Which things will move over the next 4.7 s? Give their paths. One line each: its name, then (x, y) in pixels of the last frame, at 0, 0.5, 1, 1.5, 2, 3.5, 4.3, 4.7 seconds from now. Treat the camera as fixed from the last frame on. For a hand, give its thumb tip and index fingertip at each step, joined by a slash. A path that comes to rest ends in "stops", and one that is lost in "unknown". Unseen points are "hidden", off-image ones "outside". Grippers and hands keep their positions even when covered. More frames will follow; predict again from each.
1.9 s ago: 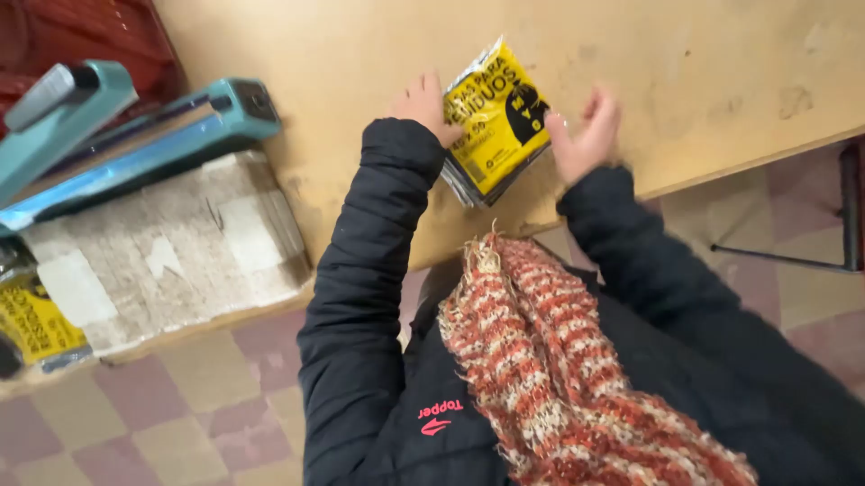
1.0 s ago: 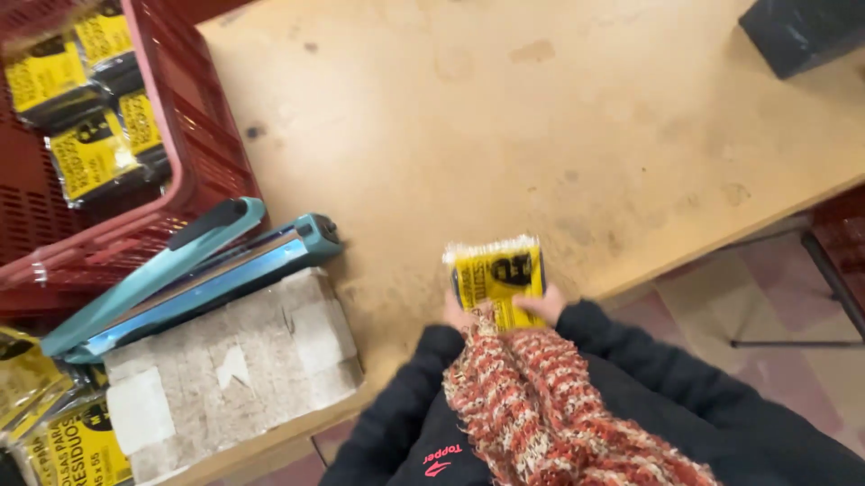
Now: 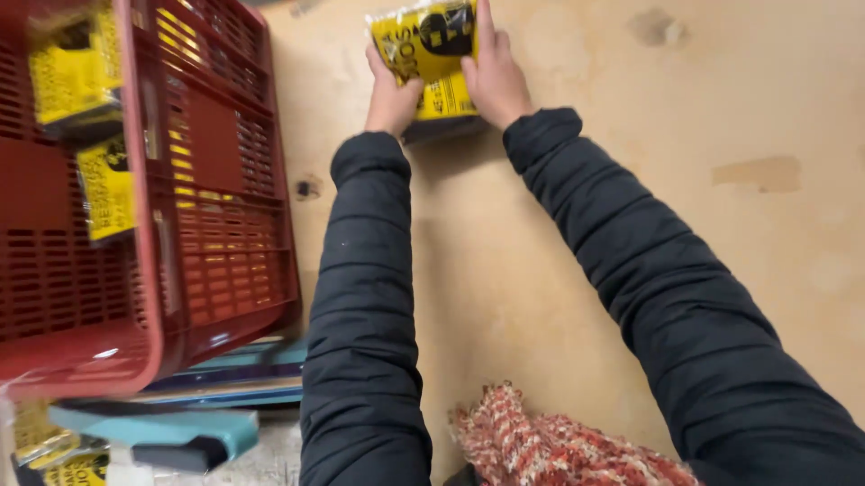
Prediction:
yellow garbage bag pack: (16, 417) (16, 417) (16, 417) (182, 325) (216, 377) (376, 377) (347, 427) (330, 461)
left hand: (419, 79)/(381, 38) (400, 52)/(345, 57) (321, 469)/(338, 474) (150, 366)/(119, 382) (177, 444)/(164, 448) (318, 358)/(310, 372) (313, 435)/(311, 436) (263, 484)/outside
right hand: (468, 60)/outside (474, 29)/outside (411, 382)/(413, 395) (252, 460)/(258, 459) (217, 431)/(213, 390) (349, 370)/(357, 374) (382, 352)/(376, 338) (393, 407)/(396, 408)

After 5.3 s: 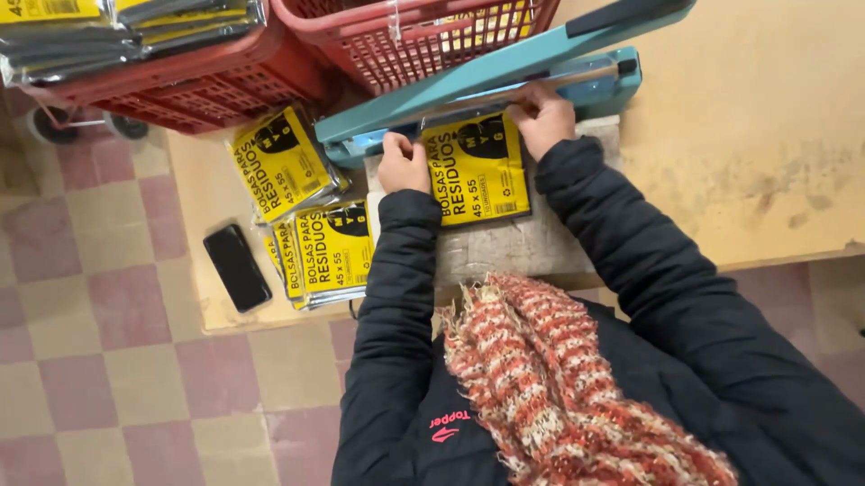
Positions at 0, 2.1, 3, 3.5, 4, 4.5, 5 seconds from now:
yellow garbage bag pack: (476, 169) (472, 149) (492, 146) (655, 142) (685, 125) stops
yellow garbage bag pack: (334, 248) (275, 219) (430, 248) (485, 241) (489, 188) (492, 149) (494, 139)
left hand: (416, 141)/(407, 147) (267, 272)/(264, 267) (380, 270)/(374, 272) (430, 232)/(430, 231) (435, 152)/(433, 150) (438, 114)/(424, 130) (438, 122)/(430, 130)

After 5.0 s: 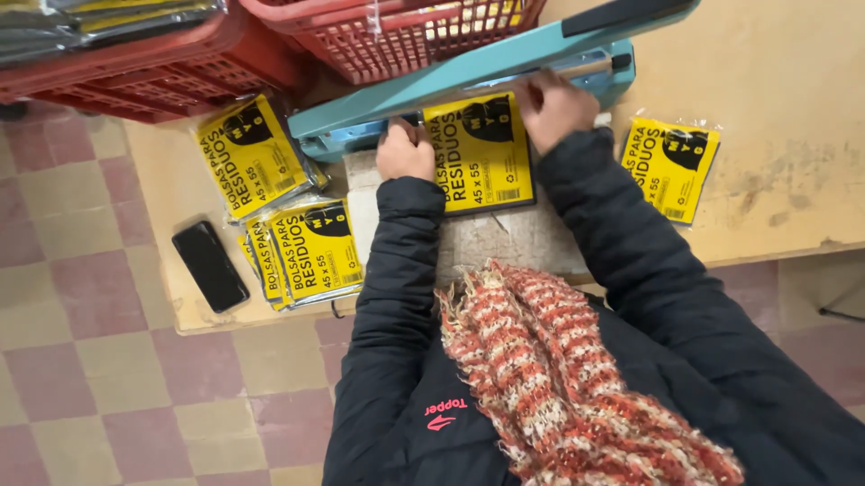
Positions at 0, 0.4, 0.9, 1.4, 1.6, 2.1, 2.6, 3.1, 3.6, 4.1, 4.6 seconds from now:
teal heat sealer: (466, 88) (454, 99) (458, 89) (467, 91) (476, 94) (492, 93) (467, 107) stops
yellow garbage bag pack: (478, 151) (479, 158) (497, 152) (497, 152) (497, 152) (497, 152) (487, 145) (652, 174) (667, 179) stops
yellow garbage bag pack: (318, 248) (318, 248) (318, 248) (328, 246) (320, 240) (320, 202) (378, 245) (445, 232) (464, 201) (471, 174) (479, 170)
left hand: (420, 129)/(412, 137) (422, 132)/(414, 135) (358, 184)/(347, 188) (282, 223)/(276, 227) (272, 227)/(270, 229) (288, 236)/(287, 237) (317, 261)/(316, 259) (374, 222)/(370, 218) (409, 166)/(407, 166) (416, 136)/(405, 147) (421, 138)/(415, 149)
right hand: (513, 88)/(523, 88) (463, 57)/(478, 48) (486, 54)/(500, 43) (496, 57)/(507, 46) (496, 63)/(509, 51) (496, 62)/(506, 53) (511, 123)/(532, 101) (680, 158)/(693, 141) (506, 144)/(504, 138) (472, 98)/(487, 93) (482, 67)/(498, 68)

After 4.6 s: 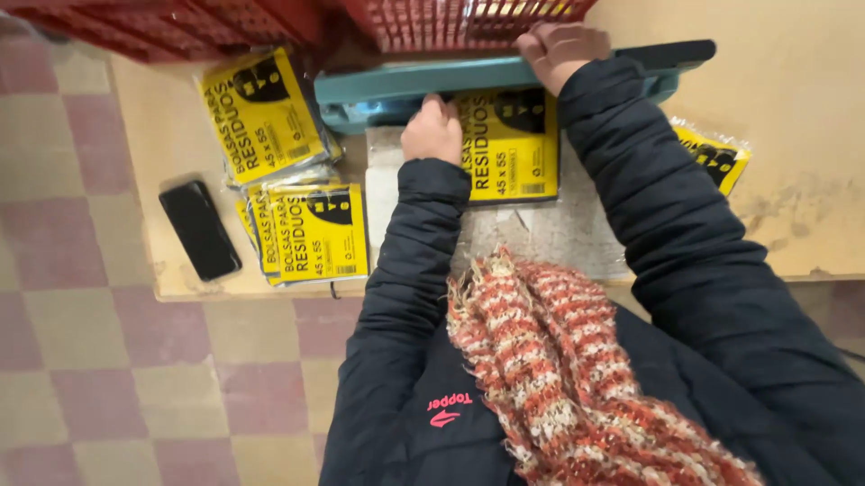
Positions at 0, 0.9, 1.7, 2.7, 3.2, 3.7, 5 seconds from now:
teal heat sealer: (500, 78) (525, 65) (500, 72) (500, 72) (506, 72) (517, 71) (531, 68)
yellow garbage bag pack: (508, 146) (516, 136) (515, 137) (727, 174) stops
yellow garbage bag pack: (319, 234) (313, 218) (410, 197) (490, 148) (503, 138) (520, 140) (518, 117)
yellow garbage bag pack: hidden hidden (310, 206) (310, 206) (310, 206) (310, 206) (329, 210)
left hand: (451, 104)/(442, 114) (274, 202)/(267, 205) (362, 205)/(359, 205) (443, 116)/(436, 118) (455, 102)/(448, 104) (394, 96)/(389, 106) (275, 214)/(266, 215)
right hand: (528, 37)/(541, 42) (548, 30)/(560, 21) (537, 121)/(563, 109) (533, 99)/(545, 97) (515, 37)/(533, 25) (522, 44)/(536, 30) (537, 98)/(552, 91)

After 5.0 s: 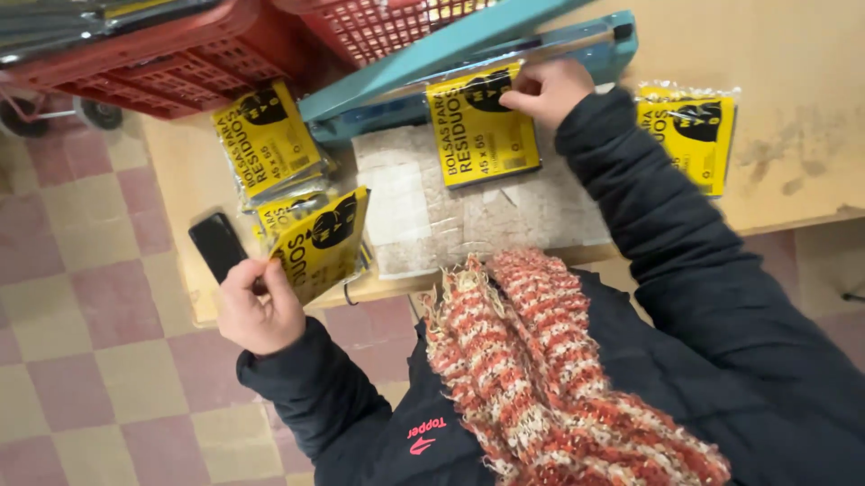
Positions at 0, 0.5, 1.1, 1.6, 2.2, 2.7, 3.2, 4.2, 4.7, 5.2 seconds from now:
teal heat sealer: (470, 70) (470, 70) (470, 70) (470, 70) (437, 98) (439, 92) (449, 93) stops
yellow garbage bag pack: (484, 124) (621, 117) (655, 137) (655, 137) (655, 137) (655, 137) (655, 137) hidden hidden hidden
yellow garbage bag pack: (322, 246) (415, 217) (458, 166) (461, 147) (467, 151) (471, 148) (471, 148) (584, 124) (675, 139) (675, 139)
yellow garbage bag pack: (266, 138) (266, 138) (266, 138) (266, 138) (266, 138) (253, 157) (241, 155) (402, 226) (463, 190) (473, 163)
left hand: (271, 258)/(263, 261) (358, 235)/(350, 233) (404, 139)/(399, 143) (405, 126)/(394, 133) (407, 124)/(401, 133) (213, 154)/(204, 171) (183, 157)/(179, 154) (335, 248)/(325, 241) (404, 179)/(403, 177) (414, 138)/(408, 139)
right hand: (506, 101)/(520, 92) (651, 97)/(659, 72) (501, 109)/(519, 86) (494, 90)/(507, 84) (460, 69)/(469, 55) (461, 70)/(473, 54) (462, 68)/(474, 54) (617, 111)/(632, 90) (533, 140)/(528, 124) (501, 94)/(512, 90)

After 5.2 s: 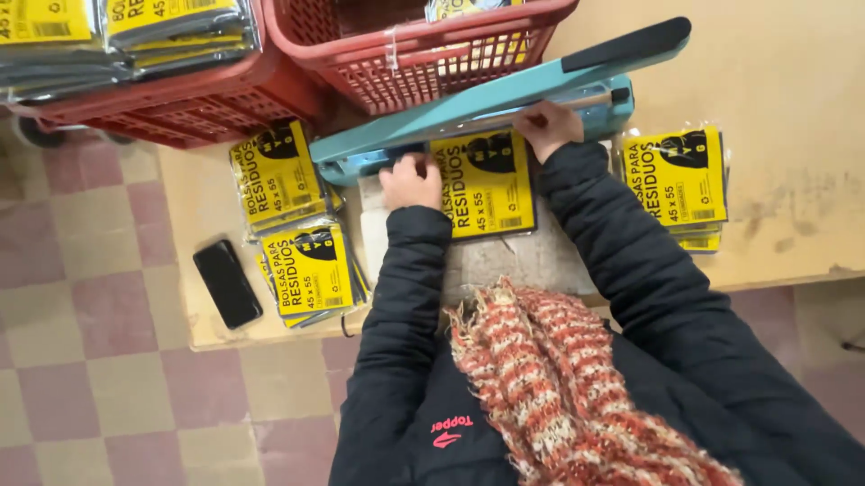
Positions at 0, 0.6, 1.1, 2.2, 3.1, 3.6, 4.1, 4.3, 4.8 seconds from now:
teal heat sealer: (476, 119) (482, 118) (486, 115) (492, 118) (478, 119) (478, 119) (478, 119) (483, 110) (497, 103)
yellow garbage bag pack: (482, 184) (488, 174) (493, 173) (493, 173) (661, 169) (674, 144) stops
yellow garbage bag pack: (277, 170) (277, 170) (277, 170) (318, 233) (478, 254) (483, 190) (490, 169) (495, 168) (506, 163)
left hand: (426, 156)/(420, 157) (435, 147)/(429, 149) (268, 161)/(261, 172) (252, 257)/(254, 255) (424, 257)/(422, 253) (431, 165)/(426, 165) (440, 144)/(428, 151) (441, 141)/(431, 149) (289, 150)/(280, 165)
right hand: (514, 120)/(524, 116) (481, 99)/(492, 87) (490, 102)/(500, 87) (503, 101)/(505, 93) (687, 154)/(703, 138) (517, 130)/(521, 126) (486, 95)/(496, 86) (482, 84)/(494, 74) (501, 83)/(511, 70)

